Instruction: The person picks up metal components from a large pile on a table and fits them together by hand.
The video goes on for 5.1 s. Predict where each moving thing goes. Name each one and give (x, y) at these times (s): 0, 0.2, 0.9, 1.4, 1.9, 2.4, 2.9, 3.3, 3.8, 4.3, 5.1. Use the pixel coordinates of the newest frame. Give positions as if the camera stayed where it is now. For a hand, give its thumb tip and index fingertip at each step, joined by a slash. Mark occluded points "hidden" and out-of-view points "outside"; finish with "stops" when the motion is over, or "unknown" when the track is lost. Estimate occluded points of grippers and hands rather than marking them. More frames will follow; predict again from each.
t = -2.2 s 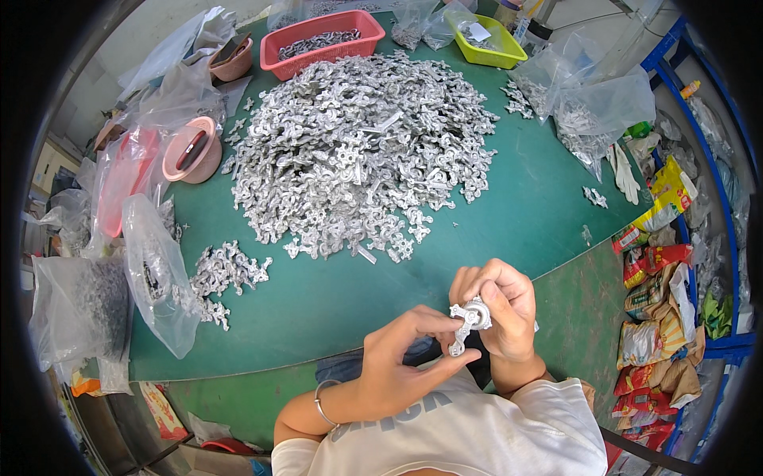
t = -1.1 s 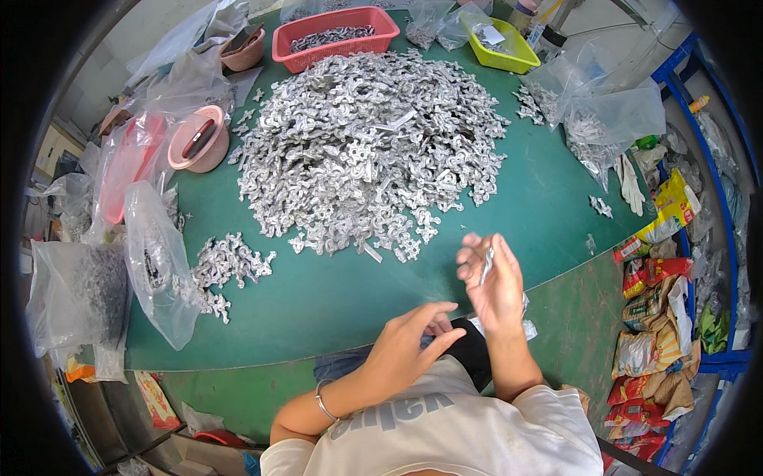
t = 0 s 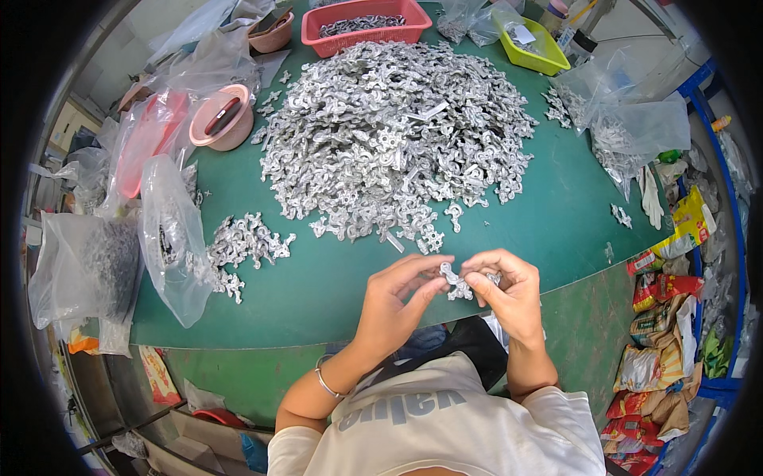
silver cross-shaped metal piece: (455, 283) (463, 295) (465, 285) (470, 296) (471, 310) (473, 314) (471, 314) (422, 284) hidden hidden hidden
silver cross-shaped metal piece: hidden hidden hidden hidden hidden hidden hidden hidden hidden (441, 219) (428, 290)
left hand: (439, 288)/(446, 251) (442, 294)/(451, 268) (440, 301)/(445, 283) (445, 320)/(450, 298) (449, 338)/(450, 316) (454, 342)/(450, 320) (456, 345)/(452, 321) (407, 312)/(402, 293) (262, 278)/(243, 267) (341, 278)/(332, 259) (416, 307)/(415, 274)
right hand: (468, 274)/(469, 263) (470, 278)/(472, 264) (485, 276)/(474, 283) (491, 281)/(478, 292) (493, 291)/(484, 308) (494, 294)/(487, 314) (493, 295)/(488, 314) (474, 258)/(469, 264) (440, 254)/(446, 239) (438, 225)/(444, 216) (449, 296)/(457, 289)

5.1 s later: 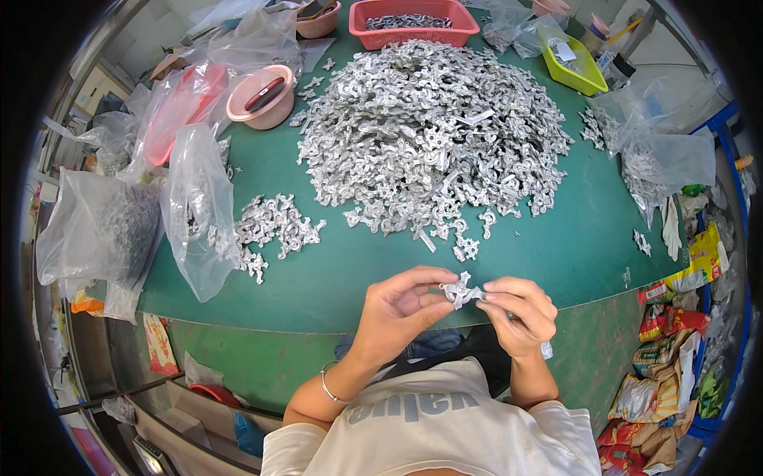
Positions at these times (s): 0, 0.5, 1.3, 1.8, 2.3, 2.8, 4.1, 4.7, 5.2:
silver cross-shaped metal piece: (461, 292) (468, 299) (473, 311) (489, 325) (492, 325) (501, 319) (536, 299) (538, 319) (540, 325)
silver cross-shaped metal piece: (488, 223) (488, 223) (488, 223) (488, 223) (488, 223) (488, 223) (489, 280) (491, 296) (496, 303)
left hand: (448, 308)/(451, 275) (447, 293)/(452, 297) (460, 285)/(462, 303) (483, 288)/(479, 311) (488, 288)/(483, 312) (484, 305)/(475, 310) (472, 286)/(480, 267) (473, 280)/(472, 298) (479, 284)/(479, 305)
right hand: (479, 300)/(489, 294) (492, 301)/(491, 297) (487, 330)/(497, 319) (474, 361)/(498, 341) (473, 364)/(499, 342) (546, 296)/(484, 295) (512, 276)/(505, 291) (525, 291)/(501, 321) (536, 298)/(504, 328)

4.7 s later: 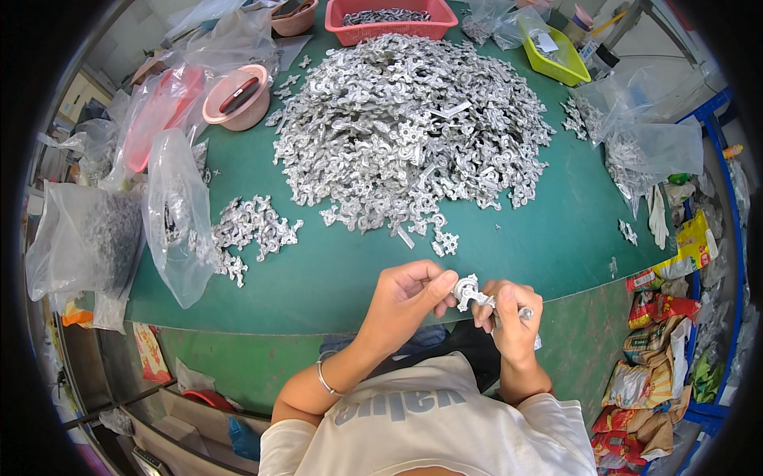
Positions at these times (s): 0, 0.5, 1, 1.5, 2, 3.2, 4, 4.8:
silver cross-shaped metal piece: (520, 314) (522, 320) (520, 320) (522, 322) (529, 323) (537, 315) (538, 344) (552, 350)
silver cross-shaped metal piece: (470, 293) (474, 300) (476, 305) (477, 307) (472, 331) (488, 342) (484, 325) (501, 285)
left hand: (451, 276)/(450, 295) (457, 280)/(458, 302) (458, 280)/(458, 308) (458, 281)/(464, 304) (463, 315)/(475, 312) (468, 320)/(490, 321) (456, 318)/(470, 305) (458, 285)/(470, 284)
right hand: (505, 286)/(482, 317) (516, 294)/(485, 325) (523, 290)/(488, 330) (516, 292)/(493, 332) (495, 307)/(493, 331) (509, 291)/(501, 326) (507, 317)/(503, 318) (503, 298)/(528, 278)

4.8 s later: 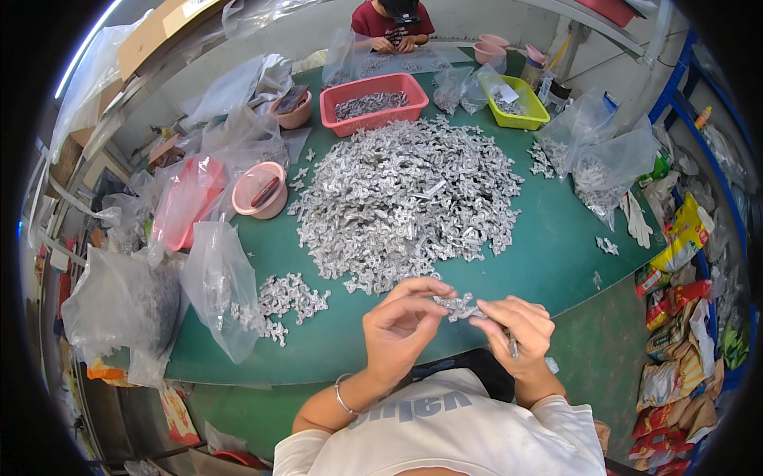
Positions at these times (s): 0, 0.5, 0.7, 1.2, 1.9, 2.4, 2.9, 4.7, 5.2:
silver cross-shaped metal piece: (513, 346) (485, 293) (479, 268) hidden hidden hidden (451, 308) (453, 315) (458, 316)
silver cross-shaped metal piece: (458, 307) (441, 287) (438, 280) hidden hidden hidden hidden hidden hidden
silver cross-shaped metal piece: (442, 294) (442, 294) (442, 294) (442, 294) (442, 294) (443, 289) (385, 321) (402, 315) (405, 318)
left hand: (439, 315)/(445, 312) (429, 285)/(428, 268) (419, 281)/(422, 268) (406, 281)/(409, 272) (412, 317)/(414, 309) (421, 323)/(423, 315) (375, 314)/(390, 310) (393, 324)/(394, 309) (390, 319)/(397, 324)
right hand: (472, 319)/(483, 302) (457, 289)/(458, 279) (456, 271)/(455, 265) (450, 128)/(439, 139) (449, 306)/(452, 287) (451, 297)/(452, 284) (430, 299)/(424, 300) (424, 314)/(419, 317) (430, 313)/(431, 316)

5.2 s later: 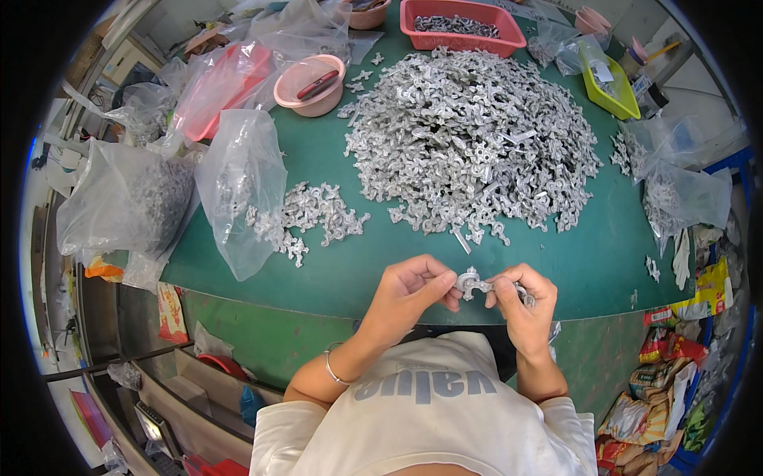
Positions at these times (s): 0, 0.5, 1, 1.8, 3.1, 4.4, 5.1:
silver cross-shaped metal piece: (523, 295) (530, 304) (534, 309) (536, 309) (535, 343) (507, 295) (543, 336)
silver cross-shaped metal piece: (471, 283) (477, 287) (481, 290) (482, 290) (511, 321) (467, 273) (498, 308)
left hand: (448, 276)/(453, 283) (452, 277)/(456, 289) (458, 282)/(463, 288) (457, 281)/(463, 289) (510, 285)/(511, 299) (454, 257)/(462, 267) (474, 290)/(483, 299)
right hand: (494, 282)/(493, 285) (503, 279)/(499, 293) (522, 283)/(501, 293) (523, 289)/(501, 292) (504, 372)/(521, 327) (480, 287)/(485, 287) (523, 318)/(523, 314)

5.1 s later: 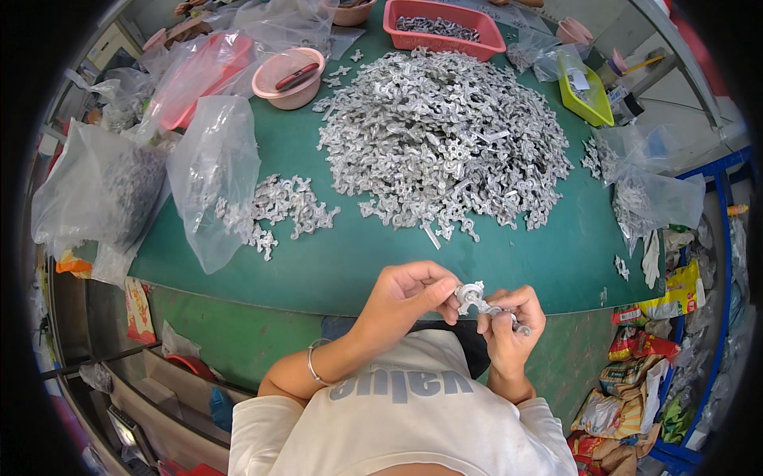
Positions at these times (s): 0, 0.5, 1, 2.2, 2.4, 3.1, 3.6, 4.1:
silver cross-shaped metal piece: (517, 326) (520, 344) (521, 331) (522, 323) (521, 321) stops
silver cross-shaped metal piece: (472, 297) (476, 316) (474, 325) (483, 314) stops
left hand: (447, 281)/(456, 290) (453, 293)/(464, 305) (483, 296)/(486, 304) (466, 296)/(476, 293) (463, 295)/(474, 293) (459, 309)/(469, 296) stops
right hand: (497, 308)/(496, 305) (492, 338)/(499, 320) (501, 314)/(489, 326) (514, 311)/(494, 317) (513, 307)/(491, 315) (514, 298)/(483, 309) (511, 296)/(481, 307) (516, 302)/(483, 311)

